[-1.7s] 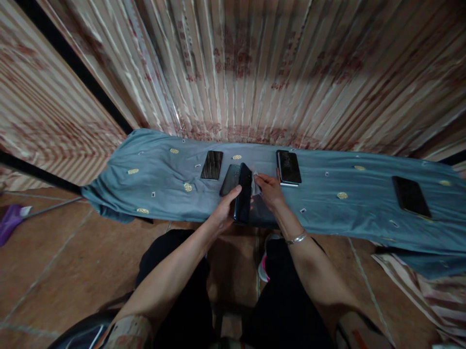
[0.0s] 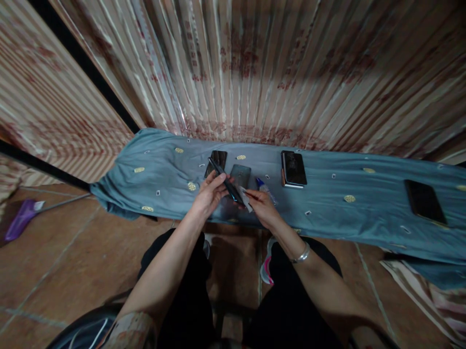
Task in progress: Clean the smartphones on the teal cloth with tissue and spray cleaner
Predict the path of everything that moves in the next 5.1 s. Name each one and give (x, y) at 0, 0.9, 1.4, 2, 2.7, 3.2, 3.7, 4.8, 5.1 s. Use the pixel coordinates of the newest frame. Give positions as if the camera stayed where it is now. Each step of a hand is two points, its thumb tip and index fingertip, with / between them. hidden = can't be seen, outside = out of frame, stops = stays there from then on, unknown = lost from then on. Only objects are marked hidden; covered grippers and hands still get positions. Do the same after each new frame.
dark blue smartphone: (226, 180) (226, 186) (234, 181) (249, 191) (259, 180) (252, 181) (245, 185) (238, 192) (232, 187)
white tissue: (246, 200) (239, 196) (238, 195) (250, 177) (263, 174) (261, 190) (247, 182) (235, 162) (239, 166)
left hand: (229, 175)/(222, 174) (231, 176)/(219, 174) (233, 172)/(234, 185) (249, 174)/(255, 176) (262, 171)/(259, 170) (258, 170)/(248, 174) (246, 176)/(245, 175) (240, 181)/(236, 174) (236, 181)/(233, 176)
right hand: (236, 193)/(233, 194) (244, 200)/(232, 192) (241, 197)/(229, 183) (252, 179)/(243, 167) (263, 176)/(255, 176) (259, 199)/(253, 187) (247, 185)/(242, 175) (236, 164)/(231, 169) (235, 165)/(237, 177)

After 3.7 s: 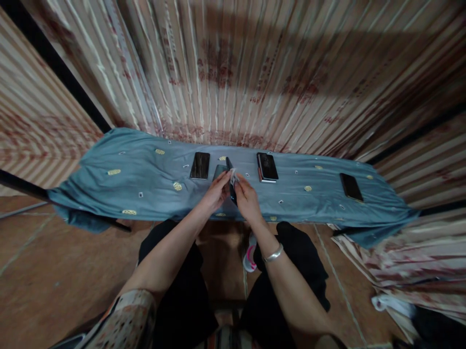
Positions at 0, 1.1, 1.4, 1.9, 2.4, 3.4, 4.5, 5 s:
dark blue smartphone: (232, 181) (226, 188) (220, 183) (216, 180) (217, 180) hidden (227, 180) (232, 185)
white tissue: (233, 178) (221, 162) (224, 166) (222, 173) (221, 175) (217, 190) (233, 198) (241, 207)
left hand: (232, 173)/(231, 173) (228, 177)/(223, 172) (224, 177)/(220, 173) (220, 173)/(214, 173) (221, 173)/(215, 173) unknown
right hand: (234, 181)/(228, 173) (222, 163)/(217, 168) (221, 165)/(222, 176) (222, 177)/(214, 173) (222, 180)/(214, 172) (221, 198)/(213, 187) (228, 204)/(229, 193) (233, 203)/(232, 201)

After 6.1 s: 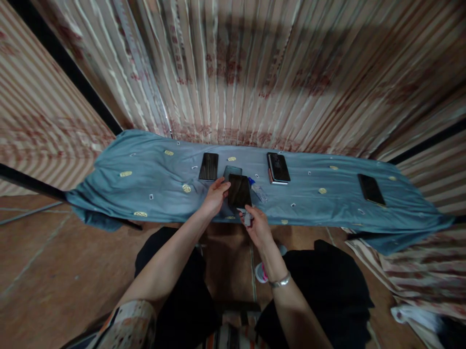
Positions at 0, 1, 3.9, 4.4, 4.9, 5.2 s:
dark blue smartphone: (240, 191) (232, 182) (231, 180) (232, 181) (235, 186) (237, 186)
white tissue: (246, 217) (234, 200) (240, 195) (243, 199) (251, 209) (251, 211)
left hand: (231, 182)/(225, 177) (223, 183)/(219, 181) (227, 186)/(220, 177) (226, 182)/(222, 180) (232, 184)/(228, 187) (232, 186)/(230, 188)
right hand: (242, 203)/(247, 210) (231, 186)/(236, 193) (233, 197)/(234, 188) (234, 196)/(236, 190) (236, 201)/(242, 200) (239, 202)/(241, 205)

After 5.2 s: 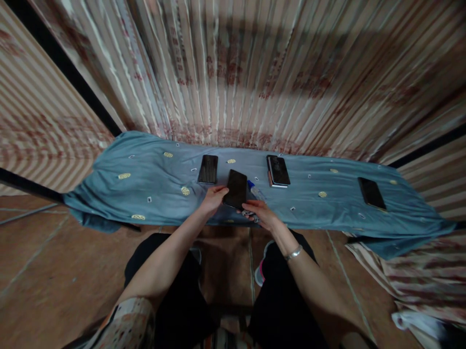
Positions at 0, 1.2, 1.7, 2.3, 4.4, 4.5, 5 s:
dark blue smartphone: (236, 189) (244, 185) (239, 197) (256, 183) (287, 176) (287, 175) (286, 169)
white tissue: (250, 215) (253, 215) (254, 224) (262, 212) (296, 201) (296, 199) (295, 191)
left hand: (232, 189)/(229, 191) (237, 175)/(235, 177) (233, 176)/(233, 174) (247, 200)/(246, 194) (285, 184)/(283, 183) (286, 183)/(283, 182) (281, 178)/(279, 174)
right hand: (238, 206)/(240, 208) (245, 206)/(249, 211) (245, 216)/(247, 219) (257, 201)/(262, 209) (293, 184)/(295, 192) (293, 183)/(295, 191) (289, 177)/(293, 183)

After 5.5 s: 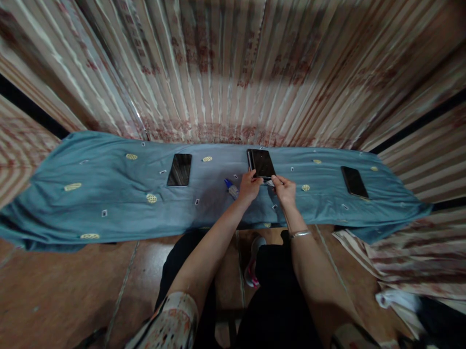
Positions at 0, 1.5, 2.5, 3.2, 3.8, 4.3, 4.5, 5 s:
white tissue: (272, 183) (267, 186) (200, 197) (196, 197) (203, 193) (206, 196) stops
small spray bottle with blue cap: (232, 188) (232, 188) hidden (231, 190) (227, 198) (221, 204) (222, 204) (226, 200)
right hand: (270, 172)/(270, 178) (266, 177)/(265, 174) (201, 199)/(200, 193) (224, 191)/(227, 187) (222, 185)/(217, 180) (213, 203)/(209, 185) (213, 203)/(207, 190) (219, 198)/(215, 184)

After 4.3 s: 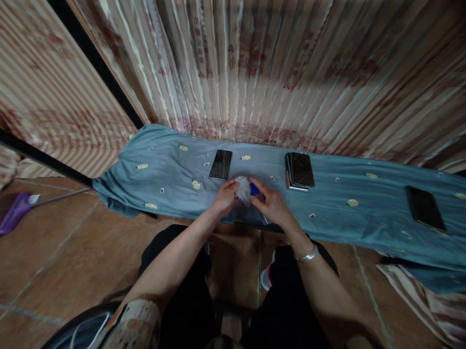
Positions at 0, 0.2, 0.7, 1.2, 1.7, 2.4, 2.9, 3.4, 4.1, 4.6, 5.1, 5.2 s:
white tissue: (243, 189) (243, 190) (244, 191) (245, 194) (244, 187) (250, 186) (245, 186) (249, 181) (272, 160) (245, 176) (241, 176) (247, 172)
small spray bottle with blue cap: (259, 199) (260, 199) (262, 197) (266, 188) (271, 185) (271, 185) (271, 185) (271, 185) (271, 185) (271, 185) (271, 185) hidden
black smartphone: (221, 164) (221, 164) (221, 164) (221, 164) (221, 164) (222, 163) (223, 163) (233, 167) (253, 176) (244, 183) (245, 179) (244, 183)
right hand: (249, 197)/(247, 180) (249, 197)/(244, 184) (254, 194)/(251, 180) (260, 187)/(261, 176) (245, 185)/(245, 188) (251, 182)/(249, 186) (247, 183)/(247, 187) (250, 182)/(245, 180) (270, 176)/(267, 159) (253, 187)/(245, 167) (242, 188)/(240, 169) (247, 183)/(248, 165)

